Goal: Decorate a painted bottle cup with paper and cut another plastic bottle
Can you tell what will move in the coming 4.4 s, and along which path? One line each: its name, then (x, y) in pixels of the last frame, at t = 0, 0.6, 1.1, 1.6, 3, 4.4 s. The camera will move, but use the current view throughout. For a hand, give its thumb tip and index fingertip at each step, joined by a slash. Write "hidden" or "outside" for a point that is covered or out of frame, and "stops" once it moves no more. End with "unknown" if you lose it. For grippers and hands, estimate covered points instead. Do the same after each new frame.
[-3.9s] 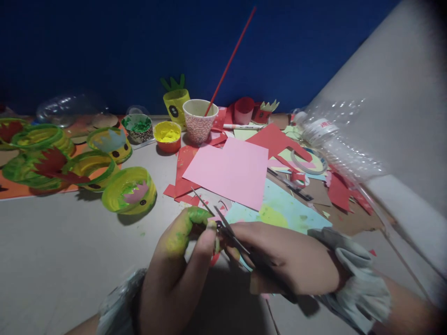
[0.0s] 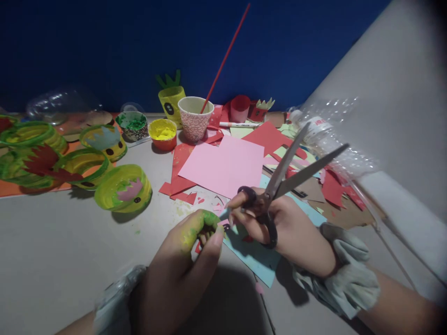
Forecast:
black-handled scissors: (265, 200) (258, 213) (264, 210) (230, 227) (264, 187) (262, 197)
small pink paper cutout with black drawing: (225, 225) (226, 230) (227, 228) (211, 214) (229, 203) (226, 215)
left hand: (217, 231)/(219, 242) (220, 232)/(222, 243) (219, 236)/(224, 238) (204, 221)/(212, 241) outside (181, 299)/(181, 296)
right hand: (235, 222)/(232, 216) (227, 241)/(233, 234) (231, 229)/(235, 230) (235, 267)/(231, 257) (233, 198)/(238, 213) (227, 213)/(233, 214)

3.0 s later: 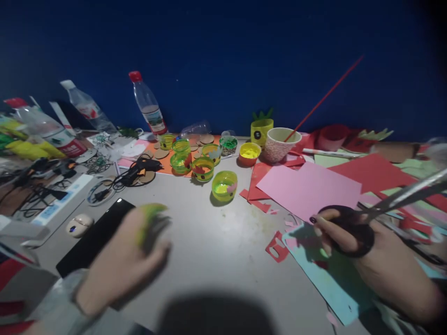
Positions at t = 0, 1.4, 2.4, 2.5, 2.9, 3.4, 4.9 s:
black-handled scissors: (365, 217) (360, 225) (353, 209) (338, 213) (313, 228) (314, 232) (316, 229)
small pink paper cutout with black drawing: (314, 220) (311, 227) (304, 214) (300, 210) (298, 205) (304, 213) (306, 214)
left hand: (168, 240)/(169, 210) (264, 265)/(260, 267) (306, 220)/(308, 231) (301, 214)/(309, 227) (294, 209)/(306, 222) (304, 218)/(311, 235) (306, 219)/(312, 234)
right hand: (321, 217)/(323, 232) (314, 224)/(318, 230) (331, 222)/(321, 232) (331, 226)/(321, 242) (309, 249)/(311, 256) (308, 255)/(320, 258) (307, 252)/(319, 256)

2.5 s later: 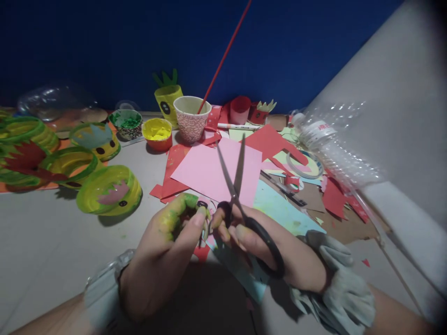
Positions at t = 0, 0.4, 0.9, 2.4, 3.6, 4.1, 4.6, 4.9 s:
black-handled scissors: (235, 199) (219, 220) (220, 226) (219, 224) stops
left hand: (204, 210)/(213, 225) (195, 207)/(208, 220) (204, 217)/(212, 239) (206, 218)/(213, 236) (205, 221)/(211, 240) (207, 220)/(215, 235) (202, 215)/(211, 221) (200, 215)/(210, 222)
right hand: (226, 224)/(225, 238) (212, 258)/(219, 256) (214, 262)/(226, 259) (208, 267)/(224, 259) (212, 270)/(212, 260) (212, 266)/(214, 259) stops

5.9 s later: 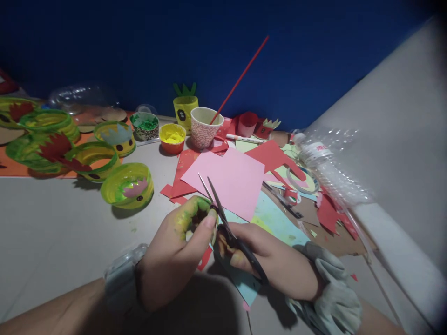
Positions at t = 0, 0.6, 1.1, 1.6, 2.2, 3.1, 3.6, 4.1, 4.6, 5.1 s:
left hand: (212, 213)/(216, 223) (212, 210)/(211, 226) stops

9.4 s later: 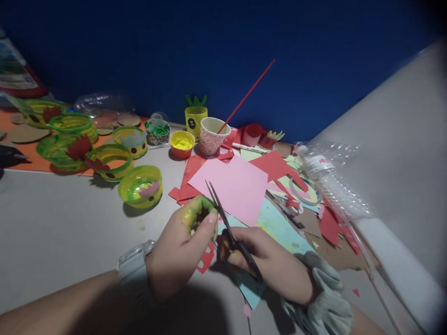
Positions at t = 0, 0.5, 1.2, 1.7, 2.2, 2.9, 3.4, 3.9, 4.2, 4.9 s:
black-handled scissors: (226, 223) (226, 224) (226, 224) (226, 225) (226, 224) (226, 223) (225, 225) (225, 223) (225, 223) (245, 198)
right hand: (224, 255)/(232, 262) (225, 257)/(233, 261) (224, 255)/(233, 262) (225, 259)/(234, 263) (224, 255)/(231, 263) (223, 257)/(231, 262) (222, 255)/(234, 262) (221, 255)/(233, 261) (219, 252)/(235, 260) (255, 211)/(260, 209)

